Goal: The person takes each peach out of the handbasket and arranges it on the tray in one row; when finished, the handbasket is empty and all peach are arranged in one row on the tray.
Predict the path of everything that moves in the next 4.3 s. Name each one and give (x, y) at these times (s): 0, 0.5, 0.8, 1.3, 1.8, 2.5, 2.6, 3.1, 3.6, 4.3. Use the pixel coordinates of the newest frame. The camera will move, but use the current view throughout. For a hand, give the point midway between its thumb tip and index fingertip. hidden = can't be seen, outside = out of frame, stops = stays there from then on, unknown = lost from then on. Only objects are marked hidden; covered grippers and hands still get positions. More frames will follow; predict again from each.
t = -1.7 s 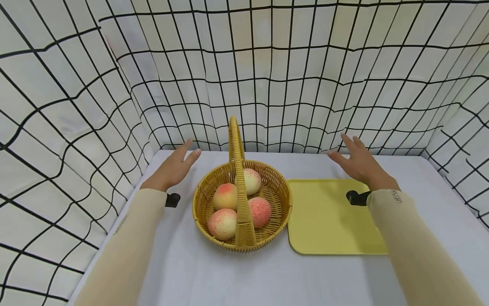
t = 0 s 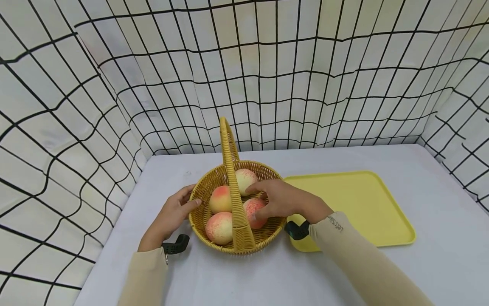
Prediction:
pink peach: (254, 212) (253, 212) (252, 212) (252, 210) (259, 202) (280, 183) (287, 182) (301, 181) (300, 190) (298, 196)
right hand: (240, 205) (238, 213) (237, 215) (237, 212) (244, 203) (268, 181) (273, 177) (289, 177) (287, 185) (285, 191)

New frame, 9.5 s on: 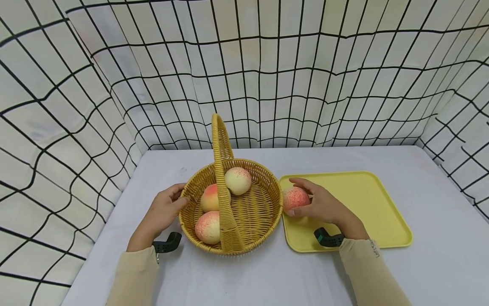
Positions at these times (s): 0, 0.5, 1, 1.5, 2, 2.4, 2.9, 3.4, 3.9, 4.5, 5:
cream peach with red speckles: (238, 180) (238, 180) (238, 180) (238, 180) (238, 180) (238, 180) (237, 180) (235, 181) (232, 181) (228, 180) (228, 179)
right hand: (279, 194) (279, 193) (282, 183) (268, 161) (233, 163) (229, 167) (225, 174) (223, 175) (222, 179) (219, 179) (217, 178)

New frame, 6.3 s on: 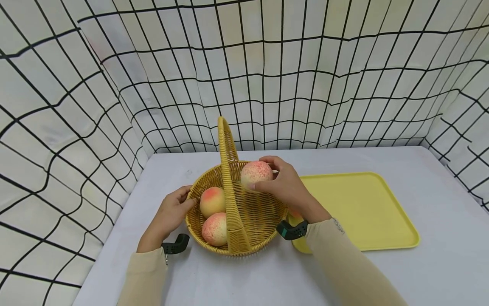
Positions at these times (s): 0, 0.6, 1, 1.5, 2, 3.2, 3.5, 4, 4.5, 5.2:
cream peach with red speckles: (257, 177) (281, 174) (311, 177) (328, 185) (330, 190) (329, 198) stops
right hand: (245, 172) (271, 171) (300, 174) (316, 181) (320, 187) (320, 194) stops

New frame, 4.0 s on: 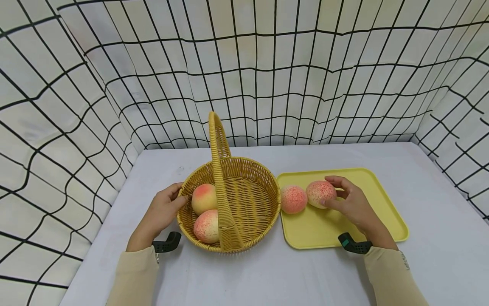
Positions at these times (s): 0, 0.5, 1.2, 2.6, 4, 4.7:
right hand: (313, 189) (313, 190) (313, 189) (317, 168) (206, 166) (195, 183)

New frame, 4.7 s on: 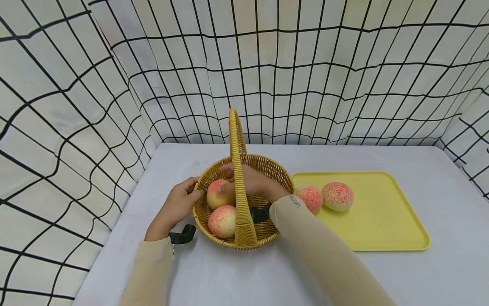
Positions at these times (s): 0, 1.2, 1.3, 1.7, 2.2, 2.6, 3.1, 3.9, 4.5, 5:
yellow peach with red blush: (220, 195) (220, 194) (219, 194) (221, 192) (224, 188) (228, 183) (244, 179) (271, 175) (303, 171) (334, 169)
right hand: (211, 179) (205, 192) (205, 192) (206, 190) (210, 183) (213, 179) (229, 173) (259, 169) (291, 163) (322, 161)

